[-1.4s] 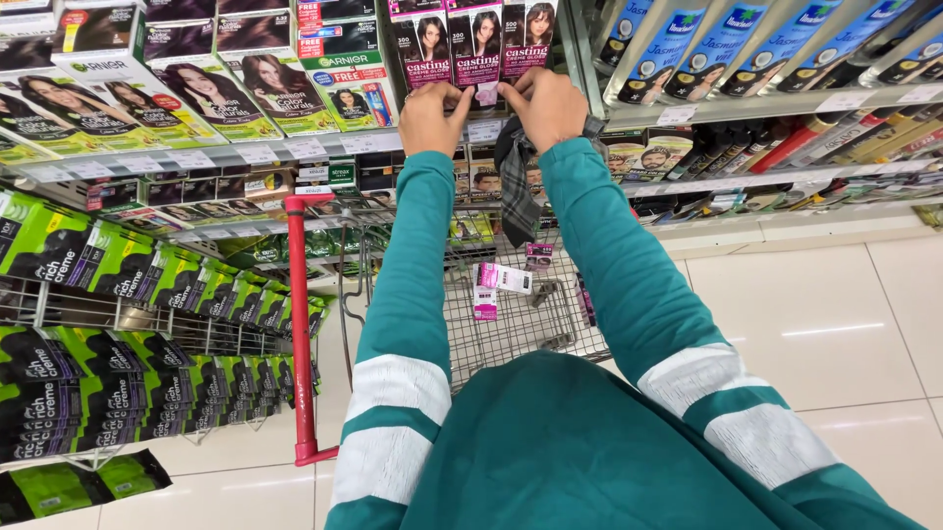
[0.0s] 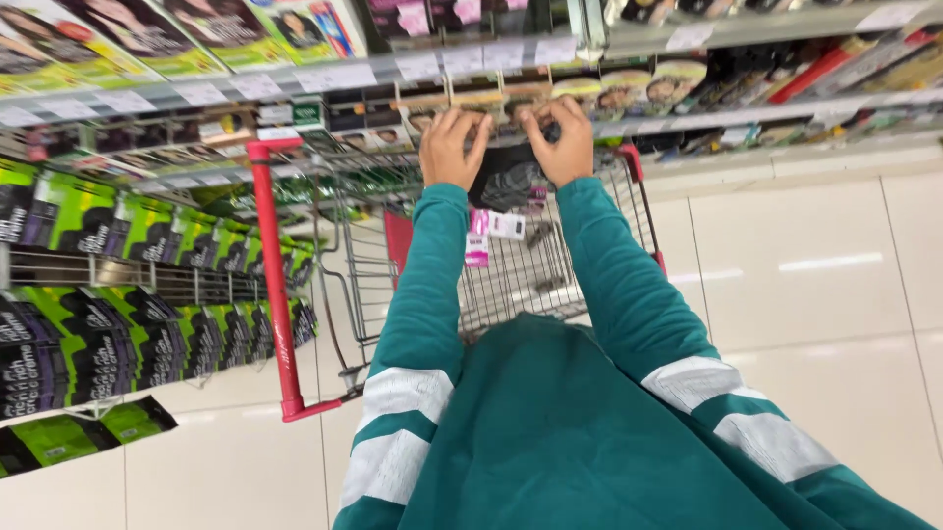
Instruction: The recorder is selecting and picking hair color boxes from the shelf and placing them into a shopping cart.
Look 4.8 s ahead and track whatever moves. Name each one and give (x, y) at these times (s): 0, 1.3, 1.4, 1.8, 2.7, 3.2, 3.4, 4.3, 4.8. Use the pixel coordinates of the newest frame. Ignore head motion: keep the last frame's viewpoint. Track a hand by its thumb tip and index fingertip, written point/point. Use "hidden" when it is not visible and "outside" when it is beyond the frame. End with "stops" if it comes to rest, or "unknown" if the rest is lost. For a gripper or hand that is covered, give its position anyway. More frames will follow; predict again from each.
dark grey checked cloth: (508, 177) (525, 229) (522, 224) (529, 236) (560, 207) (517, 198) (491, 150) (469, 132) (468, 141)
pink Casting hair color box, shade 300: (498, 224) (510, 227) (503, 224) (489, 212) (506, 176) (495, 89) (478, 43) outside outside
left hand: (488, 122)/(479, 125) (505, 245)/(498, 226) (501, 246)/(494, 225) (478, 235)/(438, 192) (492, 173)/(489, 136) (489, 111)/(455, 79) (456, 66)/(430, 8) (413, 44)/outside (429, 49)/outside
right hand: (526, 114)/(538, 121) (515, 230)/(519, 210) (507, 227)/(510, 208) (555, 194)/(556, 182) (568, 149)/(582, 121) (501, 140)/(511, 106) (483, 96)/(509, 67) (463, 62)/outside (455, 85)/(463, 1)

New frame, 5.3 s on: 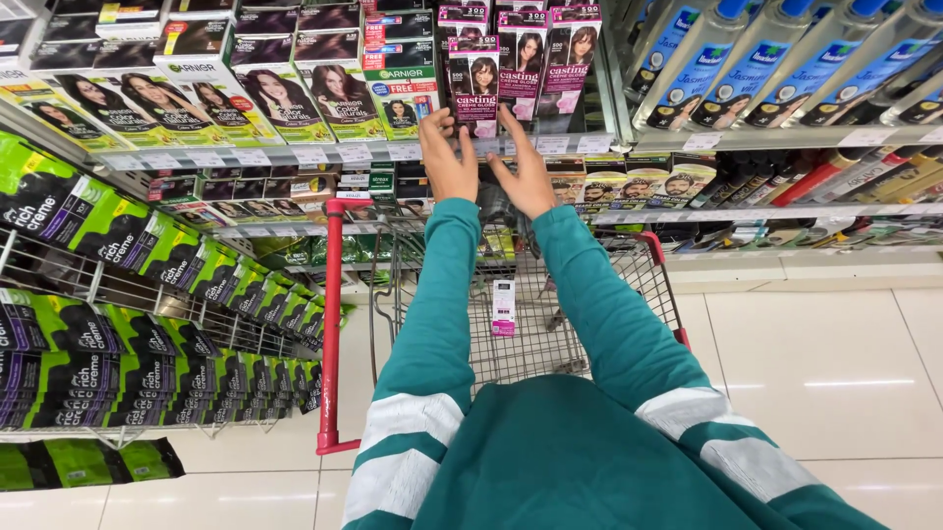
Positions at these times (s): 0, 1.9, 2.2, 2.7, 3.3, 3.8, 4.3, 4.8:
dark grey checked cloth: (495, 203) (493, 203) (490, 209) (494, 206) (498, 238) (529, 350) (535, 337) (541, 296)
pink Casting hair color box, shade 300: (474, 88) (454, 185) stops
left hand: (463, 129)/(447, 111) outside outside unknown
right hand: (489, 157)/(503, 102) (496, 159)/(501, 105) (496, 163)/(499, 113) (497, 162)/(499, 110) (520, 200)/(522, 194) (527, 337)/(532, 326) (539, 332)/(538, 320) (554, 302)/(556, 287)

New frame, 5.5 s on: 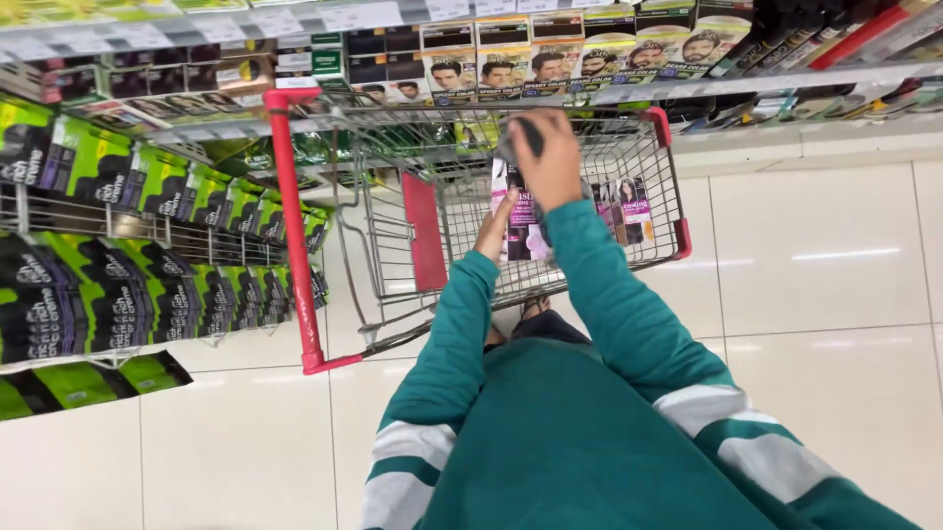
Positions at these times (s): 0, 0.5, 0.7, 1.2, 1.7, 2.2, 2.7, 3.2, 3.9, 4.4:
dark grey checked cloth: (526, 159) (549, 189) (556, 183) (574, 151) (576, 140) (538, 112) (515, 109) (517, 102) (558, 183) (632, 261)
pink Casting hair color box, shade 400: (516, 211) (509, 166) (518, 136) (549, 23) outside outside outside outside hidden hidden
left hand: (505, 193)/(527, 200) (482, 146)/(496, 140) (482, 120)/(495, 114) (504, 19)/outside (517, 17)/outside (489, 30)/outside (465, 33)/(453, 15) (411, 36)/outside (470, 155)/(458, 124) (564, 246)/(572, 231)
right hand: (511, 130)/(517, 118) (562, 115)/(564, 108) (560, 114)/(553, 105) (579, 109)/(578, 67) (546, 105)/(568, 48) (535, 32)/(557, 14) (507, 33)/(528, 10) (500, 21)/(519, 1) (557, 138)/(575, 119) (631, 247)/(656, 235)

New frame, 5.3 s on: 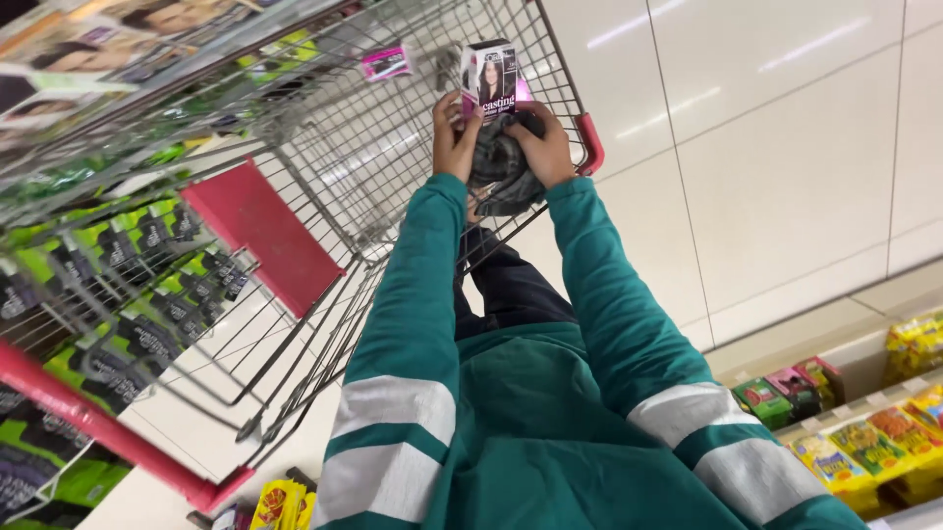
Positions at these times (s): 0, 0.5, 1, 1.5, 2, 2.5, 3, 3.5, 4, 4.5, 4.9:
dark grey checked cloth: (505, 165) (398, 198) (191, 257) (219, 65) (240, 111) (177, 82) (351, 59) (231, 120) (202, 81) (215, 90) (223, 116)
white and pink L'Oreal Casting hair color box: (494, 85) (302, 76) (91, 52) (151, 33) (63, 13) (60, 83) outside hidden hidden hidden hidden
left hand: (477, 108)/(458, 87) (307, 122)/(299, 99) (110, 107)/(116, 39) (150, 72)/(130, 19) (48, 39)/outside (19, 30)/outside outside unknown
right hand: (509, 126)/(516, 105) (385, 146)/(355, 122) (225, 286)/(127, 247) outside (145, 64)/outside outside outside outside outside outside outside

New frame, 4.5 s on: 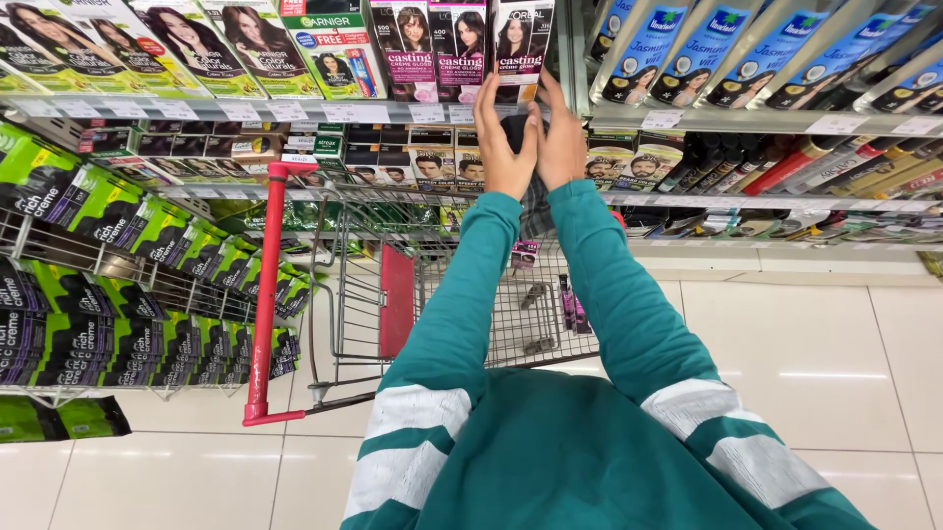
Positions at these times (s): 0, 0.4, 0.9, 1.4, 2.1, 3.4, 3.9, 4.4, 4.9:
dark grey checked cloth: (530, 184) (530, 191) (551, 270) (567, 358) (549, 341) (522, 251) (559, 258) (619, 220) (617, 220)
pink Casting hair color box, shade 400: (575, 305) (575, 305) (582, 308) (585, 309) (546, 298) (481, 209) (539, 143) (652, 104) (652, 106)
left hand: (531, 115)/(498, 73) (522, 120)/(493, 83) (500, 212)/(498, 188) (552, 328)/(553, 314) (526, 316)/(517, 316) (457, 214)/(476, 212) (519, 152)/(509, 122) (601, 125)/(586, 82) (601, 125)/(591, 82)
right hand: (533, 105)/(546, 64) (531, 107)/(549, 64) (572, 222)/(574, 218) (568, 338)/(603, 329) (559, 319)/(571, 314) (531, 208)/(549, 189) (563, 199)/(590, 157) (622, 156)/(639, 138) (604, 152)/(647, 112)

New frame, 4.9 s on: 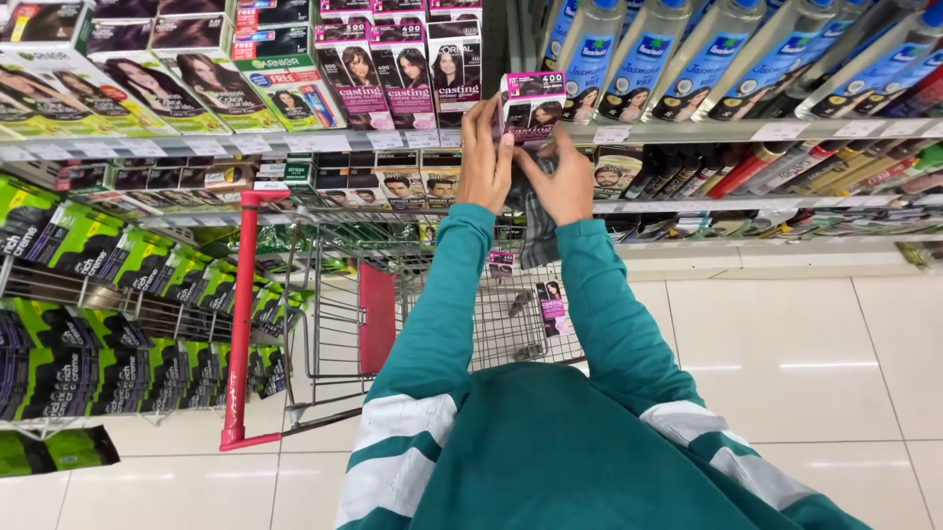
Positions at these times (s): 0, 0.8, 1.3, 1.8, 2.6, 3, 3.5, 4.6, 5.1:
dark grey checked cloth: (536, 213) (514, 176) (520, 160) (520, 156) (486, 194) (464, 186) (447, 183) (474, 268) (559, 342)
pink Casting hair color box, shade 400: (532, 110) (518, 70) (533, 49) (527, 49) (516, 56) (516, 61) (529, 45) hidden hidden
left hand: (506, 130)/(495, 94) (460, 161)/(403, 119) (457, 182)/(420, 131) (460, 181)/(419, 132) (488, 190)/(455, 146) (475, 189)/(443, 122) (467, 187)/(438, 122) (468, 256)/(441, 234) (524, 343)/(522, 344)
right hand: (517, 154)/(551, 118) (510, 104)/(545, 81) (524, 90)/(547, 103) (526, 84)/(549, 98) (514, 135)/(507, 134) (509, 103)/(542, 57) (518, 63)/(559, 29) (502, 258)/(506, 222) (552, 346)/(566, 310)

